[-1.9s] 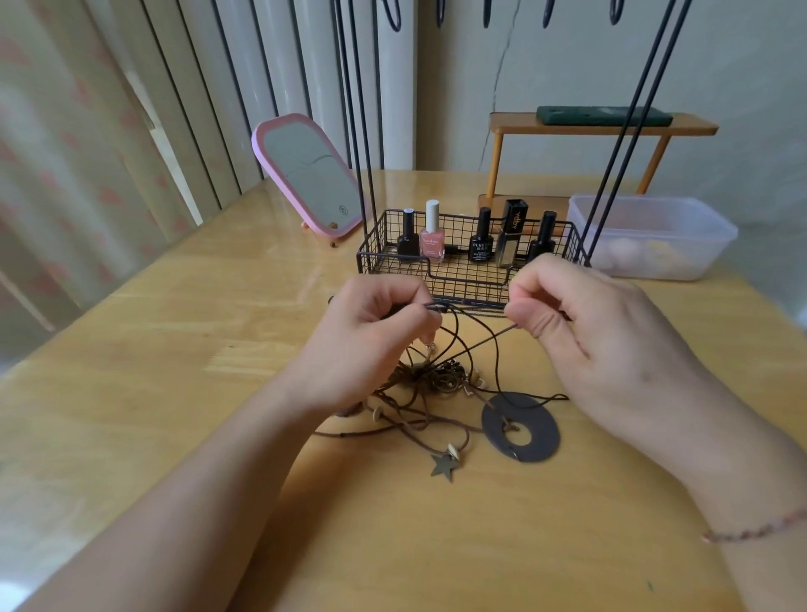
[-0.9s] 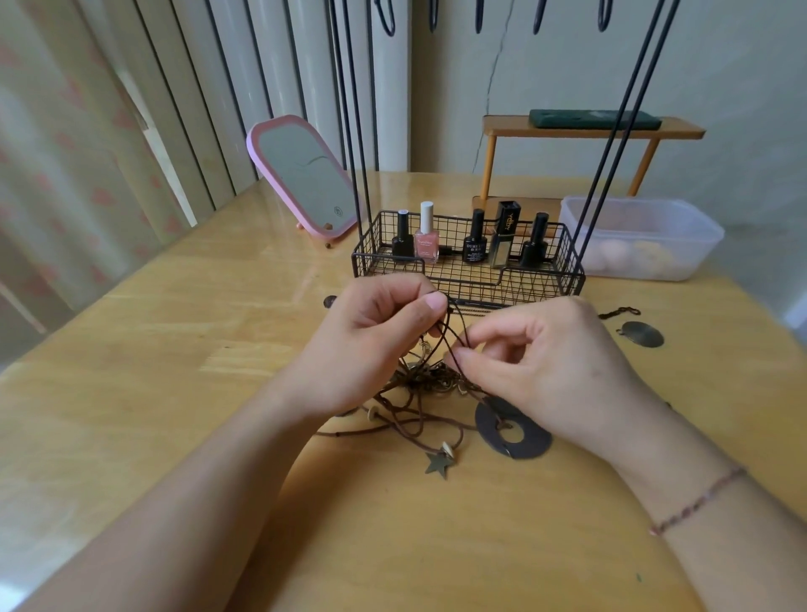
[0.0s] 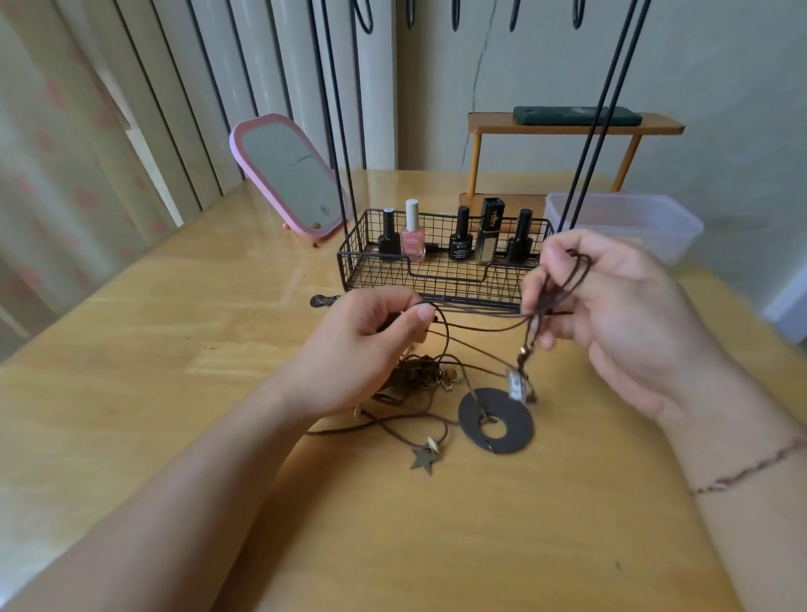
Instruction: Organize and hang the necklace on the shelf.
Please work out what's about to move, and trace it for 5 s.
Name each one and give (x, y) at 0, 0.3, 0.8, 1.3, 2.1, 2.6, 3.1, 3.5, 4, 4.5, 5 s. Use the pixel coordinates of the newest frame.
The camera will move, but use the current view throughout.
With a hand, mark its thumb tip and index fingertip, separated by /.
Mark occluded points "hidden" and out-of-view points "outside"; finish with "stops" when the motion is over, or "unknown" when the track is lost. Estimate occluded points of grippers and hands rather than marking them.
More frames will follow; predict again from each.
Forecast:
tangled bunch of cord necklaces with pendants: (431, 379) (431, 380) (429, 379) (424, 377) (420, 375) (422, 372) (423, 373) (421, 374) (416, 374) (409, 372) (397, 378)
left hand: (429, 305)/(415, 344) (446, 317)/(430, 344) (443, 332)/(442, 330) (421, 311)/(434, 305) (424, 311)/(428, 292) (415, 310)/(419, 292) (438, 325)/(437, 306) (433, 303)/(439, 303) (371, 306)/(382, 306) (345, 222)/(362, 283) (292, 202)/(396, 263)
right hand: (551, 257)/(541, 267) (618, 228)/(623, 219) (666, 229)/(682, 246) (574, 373)/(579, 405) (482, 320)/(481, 321) (511, 268)/(515, 306) (514, 276)/(512, 286) (518, 270)/(516, 291) (492, 293)/(505, 324) (473, 307)/(472, 317) (479, 299)/(475, 313)

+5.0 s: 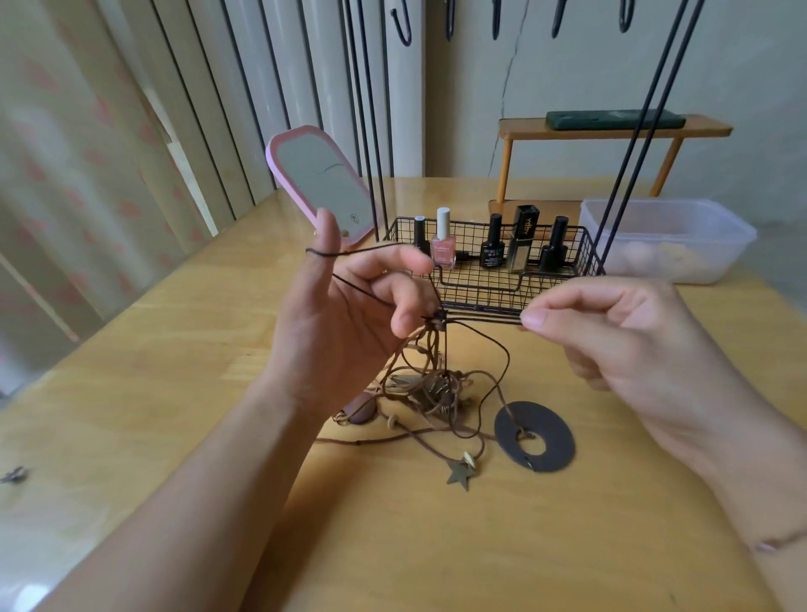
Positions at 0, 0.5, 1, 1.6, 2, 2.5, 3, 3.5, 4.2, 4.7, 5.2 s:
tangled bunch of cord necklaces with pendants: (438, 391) (434, 394) (454, 399) (446, 387) (445, 393) (437, 396) (436, 398) (447, 403) (442, 405) (448, 407) (456, 411)
left hand: (335, 214)/(438, 274) (352, 227)/(436, 273) (436, 368)/(482, 333) (455, 313)/(471, 325) (428, 311)/(450, 313) (450, 312)/(456, 322) (464, 311)/(468, 305) (484, 331)/(494, 314) (480, 331)/(481, 343) (487, 343)/(487, 340) (489, 359)/(488, 363)
right hand: (521, 312)/(517, 326) (530, 286)/(522, 303) (580, 254)/(571, 276) (700, 199)/(692, 225) (622, 249)/(592, 281) (669, 222)/(654, 251) (539, 347)/(543, 379) (487, 332)/(493, 330) (508, 337)/(504, 339) (508, 324)/(500, 319) (510, 339)/(507, 354)

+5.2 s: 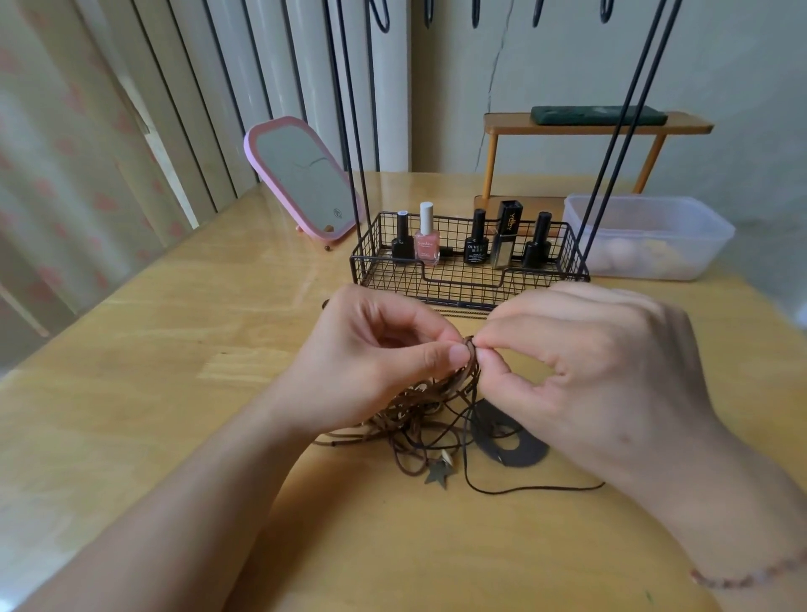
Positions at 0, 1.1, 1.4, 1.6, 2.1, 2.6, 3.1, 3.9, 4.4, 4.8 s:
tangled bunch of cord necklaces with pendants: (432, 410) (420, 402) (420, 398) (422, 398) (427, 402) (417, 404) (426, 396) (411, 386) (430, 384) (407, 384)
left hand: (466, 356)/(465, 361) (444, 324)/(429, 313) (430, 316)/(417, 327) (401, 335)/(415, 337) (447, 361)/(439, 352) (440, 356)/(460, 303) (441, 348)/(446, 308) (383, 283)/(376, 284) (416, 367)/(436, 354) (384, 378)/(431, 370)
right hand: (488, 336)/(485, 352) (473, 326)/(455, 310) (510, 281)/(496, 292) (533, 271)/(524, 265) (613, 246)/(602, 229) (457, 352)/(451, 329) (521, 285)/(509, 294) (571, 354)/(581, 371) (529, 359)/(526, 327) (398, 433)/(409, 404)

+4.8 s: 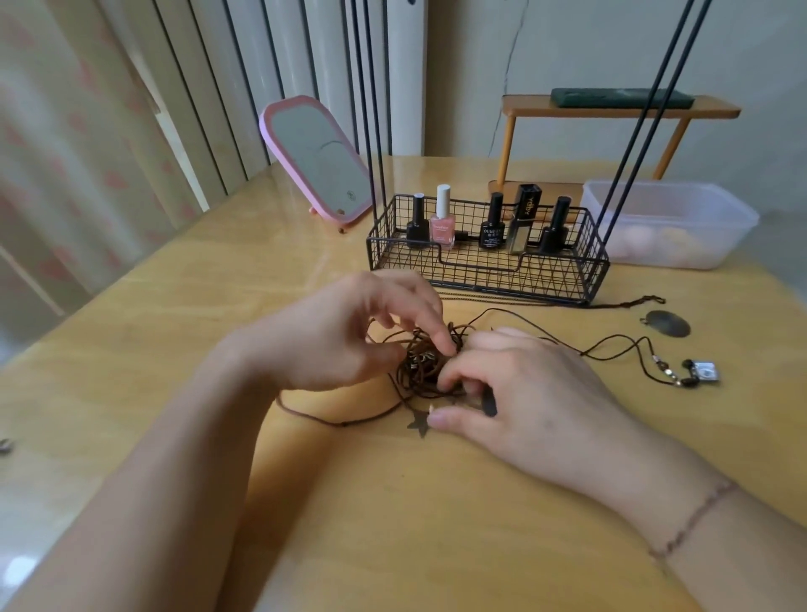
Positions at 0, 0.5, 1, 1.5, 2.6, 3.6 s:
tangled bunch of cord necklaces with pendants: (426, 363) (434, 363) (442, 370) (468, 374) (433, 387) (455, 382)
left hand: (404, 357)/(451, 350) (426, 330)/(431, 338) (442, 330)/(448, 333) (485, 429)/(493, 365) (394, 361)/(434, 362) (462, 400)/(470, 356)
right hand: (417, 411)/(427, 384) (463, 401)/(481, 410) (484, 316)/(479, 331) (521, 278)/(523, 298) (618, 453)/(591, 438) (560, 392)/(562, 367)

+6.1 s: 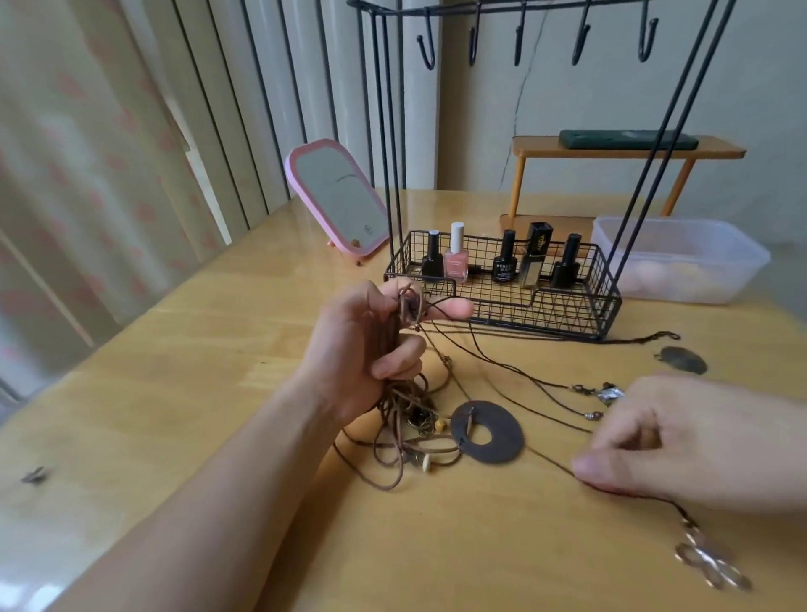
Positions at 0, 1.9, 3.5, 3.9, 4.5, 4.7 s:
tangled bunch of cord necklaces with pendants: (422, 404) hidden (458, 421) (465, 425) (470, 437) (469, 437)

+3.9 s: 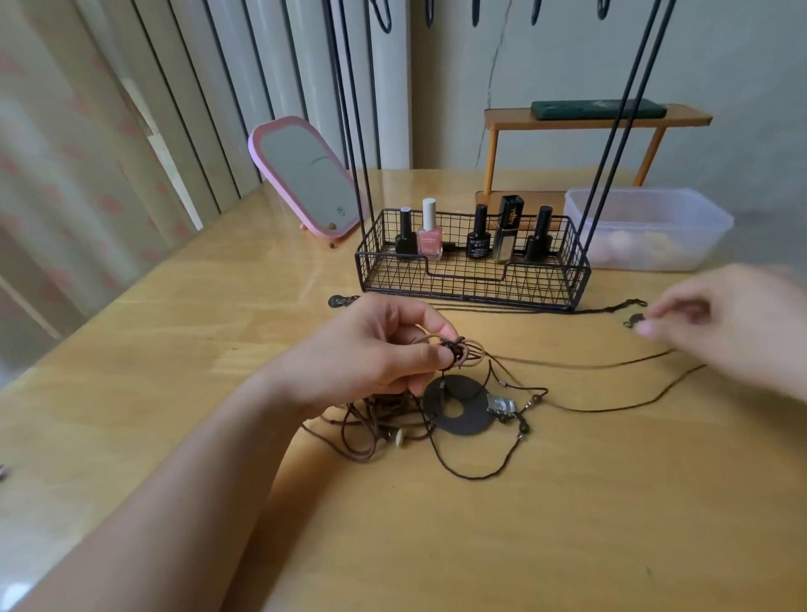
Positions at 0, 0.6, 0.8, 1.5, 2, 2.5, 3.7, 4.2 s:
tangled bunch of cord necklaces with pendants: (435, 397) (439, 409) (439, 409) (433, 403) (431, 393) (434, 386) (309, 366) (363, 357)
left hand: (449, 360)/(456, 351) (467, 371)/(454, 371) (466, 373)/(458, 374) (458, 343)/(456, 361) (455, 342)/(461, 329) (446, 349)/(415, 366) (358, 303)/(369, 322) (386, 303)/(411, 321)
right hand: (625, 317)/(654, 335) (464, 355)/(457, 357) (478, 352)/(475, 365) (468, 351)/(476, 345) (472, 347)/(483, 308) (669, 224)/(649, 217) unknown

